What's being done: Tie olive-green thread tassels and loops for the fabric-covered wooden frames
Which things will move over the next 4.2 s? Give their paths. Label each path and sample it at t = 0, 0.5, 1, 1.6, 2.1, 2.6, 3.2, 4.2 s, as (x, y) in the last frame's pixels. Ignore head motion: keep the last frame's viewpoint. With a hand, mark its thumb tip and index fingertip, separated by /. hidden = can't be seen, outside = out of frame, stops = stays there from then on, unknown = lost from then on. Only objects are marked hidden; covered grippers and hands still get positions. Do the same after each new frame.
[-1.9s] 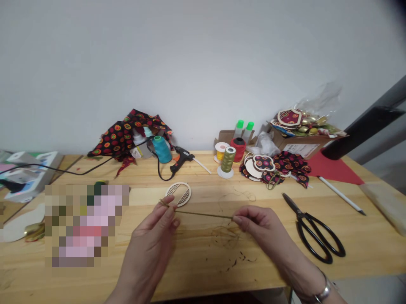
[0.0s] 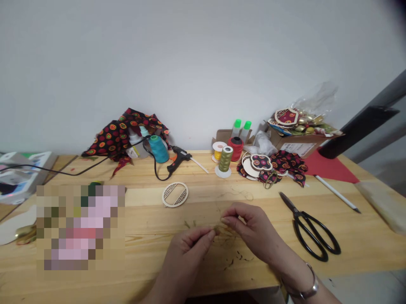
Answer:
olive-green thread bundle: (214, 228) (211, 226) (207, 223) (191, 237) (195, 220) (213, 230) (211, 238) (218, 233)
black scissors: (306, 225) (301, 222) (276, 228) (280, 234) (295, 230) (291, 231) stops
left hand: (218, 232)/(224, 234) (211, 224)/(216, 231) (207, 221)/(211, 228) (186, 209)/(188, 213) (193, 213)/(198, 220) (213, 226)/(218, 235) (207, 229)/(210, 249) (204, 228)/(221, 236)
right hand: (223, 216)/(221, 223) (304, 226)/(304, 219) (281, 238)/(277, 224) (271, 239)/(274, 228) (291, 232)/(295, 226) (252, 231)/(248, 212) (217, 230)/(215, 238) (223, 222)/(223, 233)

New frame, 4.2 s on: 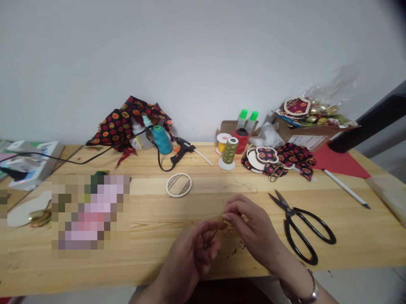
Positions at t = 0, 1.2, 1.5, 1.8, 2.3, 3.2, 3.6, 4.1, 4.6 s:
olive-green thread bundle: (222, 222) (209, 235) (211, 238) (213, 229) (216, 224) (197, 229) (222, 225) (210, 220) (219, 228)
left hand: (207, 217)/(225, 226) (198, 212)/(211, 208) (202, 213)/(216, 211) (213, 220)/(219, 233) (219, 223)/(222, 241) (203, 211)/(207, 218) (224, 227)/(229, 233) (213, 217)/(219, 223) (220, 228)/(226, 234)
right hand: (227, 213)/(227, 223) (217, 233)/(215, 239) (219, 226)/(223, 236) (220, 223)/(222, 231) (224, 217)/(226, 226) (231, 228)/(230, 232) (233, 216)/(231, 227) (231, 205)/(225, 207) (223, 210)/(226, 217)

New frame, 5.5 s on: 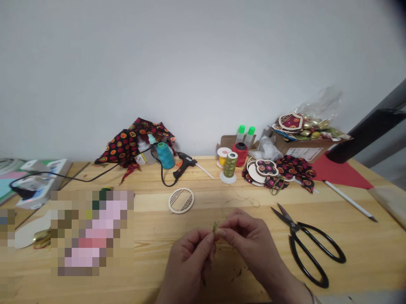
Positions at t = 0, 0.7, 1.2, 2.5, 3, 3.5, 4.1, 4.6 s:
olive-green thread bundle: (214, 236) (215, 236) (218, 237) (218, 240) (219, 238) (220, 236) (201, 231) (194, 223)
left hand: (215, 232)/(213, 254) (216, 233)/(213, 254) (217, 236)/(218, 260) (221, 239)/(215, 267) (223, 238)/(219, 258) (221, 239)/(226, 247) (205, 231)/(208, 240) (169, 218)/(169, 219)
right hand: (218, 231)/(220, 234) (218, 235)/(221, 240) (220, 231)/(223, 238) (216, 240)/(219, 245) (220, 235)/(227, 241) (219, 237)/(215, 225) (205, 239)/(199, 252) (225, 220)/(224, 231)

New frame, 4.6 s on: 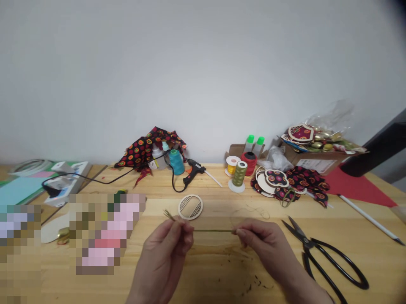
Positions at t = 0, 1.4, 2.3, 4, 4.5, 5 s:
olive-green thread bundle: (206, 230) (228, 249) stops
black scissors: (320, 256) (320, 256) (320, 256) hidden (260, 279) (260, 279)
left hand: (184, 222)/(183, 223) (235, 250)/(248, 241) (230, 248)/(232, 263) (227, 243)/(231, 255) (231, 248)/(237, 254) (231, 248)/(238, 256)
right hand: (236, 229)/(235, 240) (234, 261)/(226, 273) (247, 236)/(239, 230) unknown

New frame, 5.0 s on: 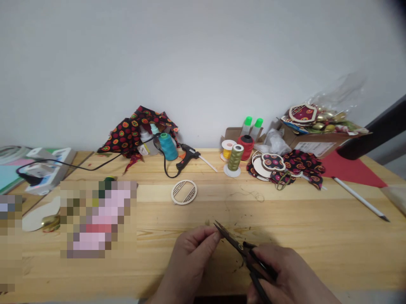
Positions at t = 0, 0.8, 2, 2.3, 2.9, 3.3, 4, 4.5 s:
olive-green thread bundle: (218, 231) (206, 235) (206, 237) (208, 235) (207, 238) (207, 239) (212, 234) (214, 232)
black scissors: (251, 261) (240, 274) (311, 229) (314, 232) stops
left hand: (223, 232)/(230, 238) (199, 213)/(203, 215) (205, 213)/(207, 219) (212, 213)/(216, 221) (209, 213)/(212, 219) (204, 212)/(207, 217) (215, 220)/(219, 232) (217, 223)/(216, 236)
right hand: (262, 287)/(253, 294) (245, 301)/outside (304, 225)/(305, 222) (220, 247)/(214, 219) (221, 243)/(217, 251) (242, 215)/(241, 227) (222, 244)/(217, 249) (220, 247)/(214, 248)

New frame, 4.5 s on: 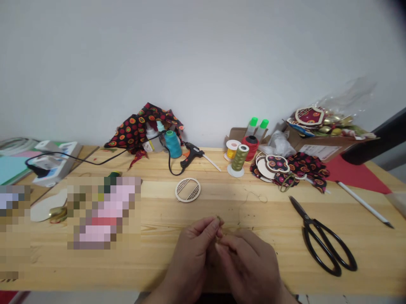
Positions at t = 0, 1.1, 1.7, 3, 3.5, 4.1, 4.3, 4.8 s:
olive-green thread bundle: (219, 230) (227, 229) (227, 234) (223, 231) (219, 219) (212, 214) (210, 211) (221, 219)
left hand: (223, 220)/(221, 233) (229, 229)/(229, 248) (231, 234)/(232, 251) (228, 227)/(233, 236) (218, 220)/(220, 226) (195, 207)/(196, 207) (187, 206)/(189, 208) (172, 212)/(168, 215)
right hand: (225, 244)/(219, 245) (233, 224)/(234, 237) (227, 238)/(225, 237) (232, 201)/(223, 199) (219, 217)/(207, 226) (237, 215)/(238, 221) (243, 209)/(243, 218) (246, 218)/(251, 229)

